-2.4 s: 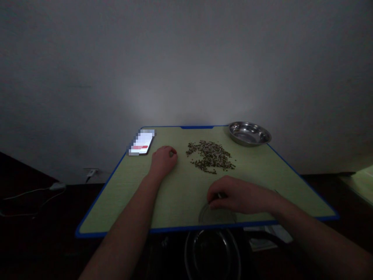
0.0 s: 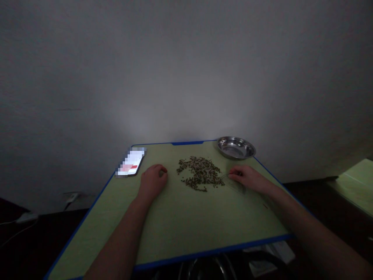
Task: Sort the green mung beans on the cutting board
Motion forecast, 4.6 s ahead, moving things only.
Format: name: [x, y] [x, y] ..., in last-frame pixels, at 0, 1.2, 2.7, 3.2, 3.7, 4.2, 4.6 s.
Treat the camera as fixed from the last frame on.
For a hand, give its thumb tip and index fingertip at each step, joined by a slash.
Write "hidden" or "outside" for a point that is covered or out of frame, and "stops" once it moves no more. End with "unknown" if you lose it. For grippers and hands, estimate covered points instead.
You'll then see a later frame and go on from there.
clear plastic protractor: [234, 183] [236, 208] [216, 228] [214, 235] [214, 238] [233, 210] [217, 207]
right hand: [229, 176]/[230, 179] [230, 198]/[233, 203] [208, 218]/[208, 220] [204, 227]/[203, 229] [204, 234]/[203, 237] [226, 202]/[229, 207] [210, 200]/[211, 201]

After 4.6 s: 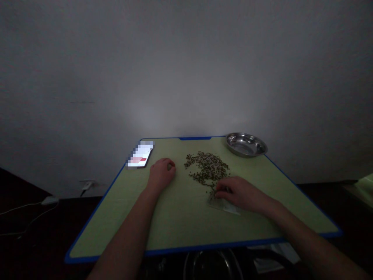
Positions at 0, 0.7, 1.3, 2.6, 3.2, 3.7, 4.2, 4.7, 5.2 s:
clear plastic protractor: [224, 202] [214, 165] [220, 154] [220, 168] [212, 161] stops
right hand: [217, 195]/[218, 196] [208, 160]/[209, 161] [220, 152]/[219, 150] [219, 163]/[215, 163] [214, 159]/[215, 161] [215, 161]/[215, 163] stops

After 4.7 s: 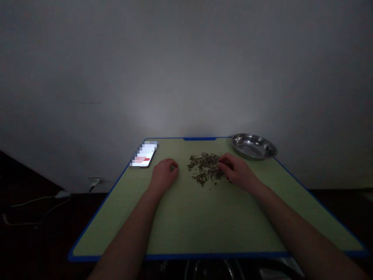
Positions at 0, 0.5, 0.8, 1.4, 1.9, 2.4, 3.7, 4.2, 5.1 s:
clear plastic protractor: [217, 165] [217, 165] [217, 165] [217, 165] [215, 167] [212, 169] [212, 170] [211, 170] [209, 169]
right hand: [218, 165]/[219, 166] [218, 165]/[219, 166] [218, 165]/[219, 166] [217, 165]/[219, 166] [216, 167]/[218, 168] [213, 171]/[214, 171] stops

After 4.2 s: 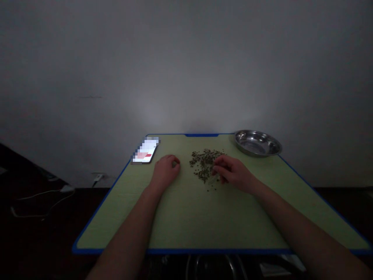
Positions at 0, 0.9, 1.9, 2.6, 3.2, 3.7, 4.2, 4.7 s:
clear plastic protractor: [213, 166] [211, 165] [234, 176] [225, 183] [217, 206] [223, 235] [224, 235] [257, 186]
right hand: [214, 168]/[216, 168] [213, 166]/[215, 166] [231, 171]/[228, 174] [222, 177]/[217, 178] [210, 198]/[207, 200] [215, 222]/[212, 226] [218, 225]/[215, 229] [255, 176]/[254, 179]

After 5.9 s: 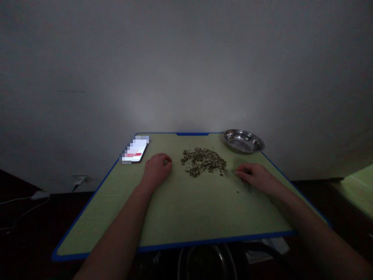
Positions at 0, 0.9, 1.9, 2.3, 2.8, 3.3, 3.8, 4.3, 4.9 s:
clear plastic protractor: [240, 179] [232, 177] [234, 186] [231, 176] [239, 182] [225, 178] [216, 191] [236, 186] [212, 202]
right hand: [236, 172]/[238, 177] [230, 171]/[229, 175] [230, 177]/[229, 181] [228, 170]/[228, 174] [234, 173]/[233, 178] [222, 171]/[222, 175] [208, 184]/[206, 185] [231, 177]/[231, 181] [208, 192]/[206, 195]

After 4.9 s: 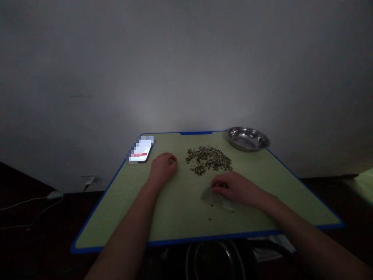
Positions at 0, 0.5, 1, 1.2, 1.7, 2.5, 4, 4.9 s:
clear plastic protractor: [218, 199] [220, 219] [220, 224] [220, 223] [242, 181] [237, 171] [226, 198] [219, 180]
right hand: [214, 190]/[212, 192] [211, 208]/[210, 213] [212, 215]/[209, 218] [213, 215]/[210, 219] [239, 173]/[239, 177] [235, 164]/[236, 169] [223, 187]/[222, 190] [217, 173]/[217, 176]

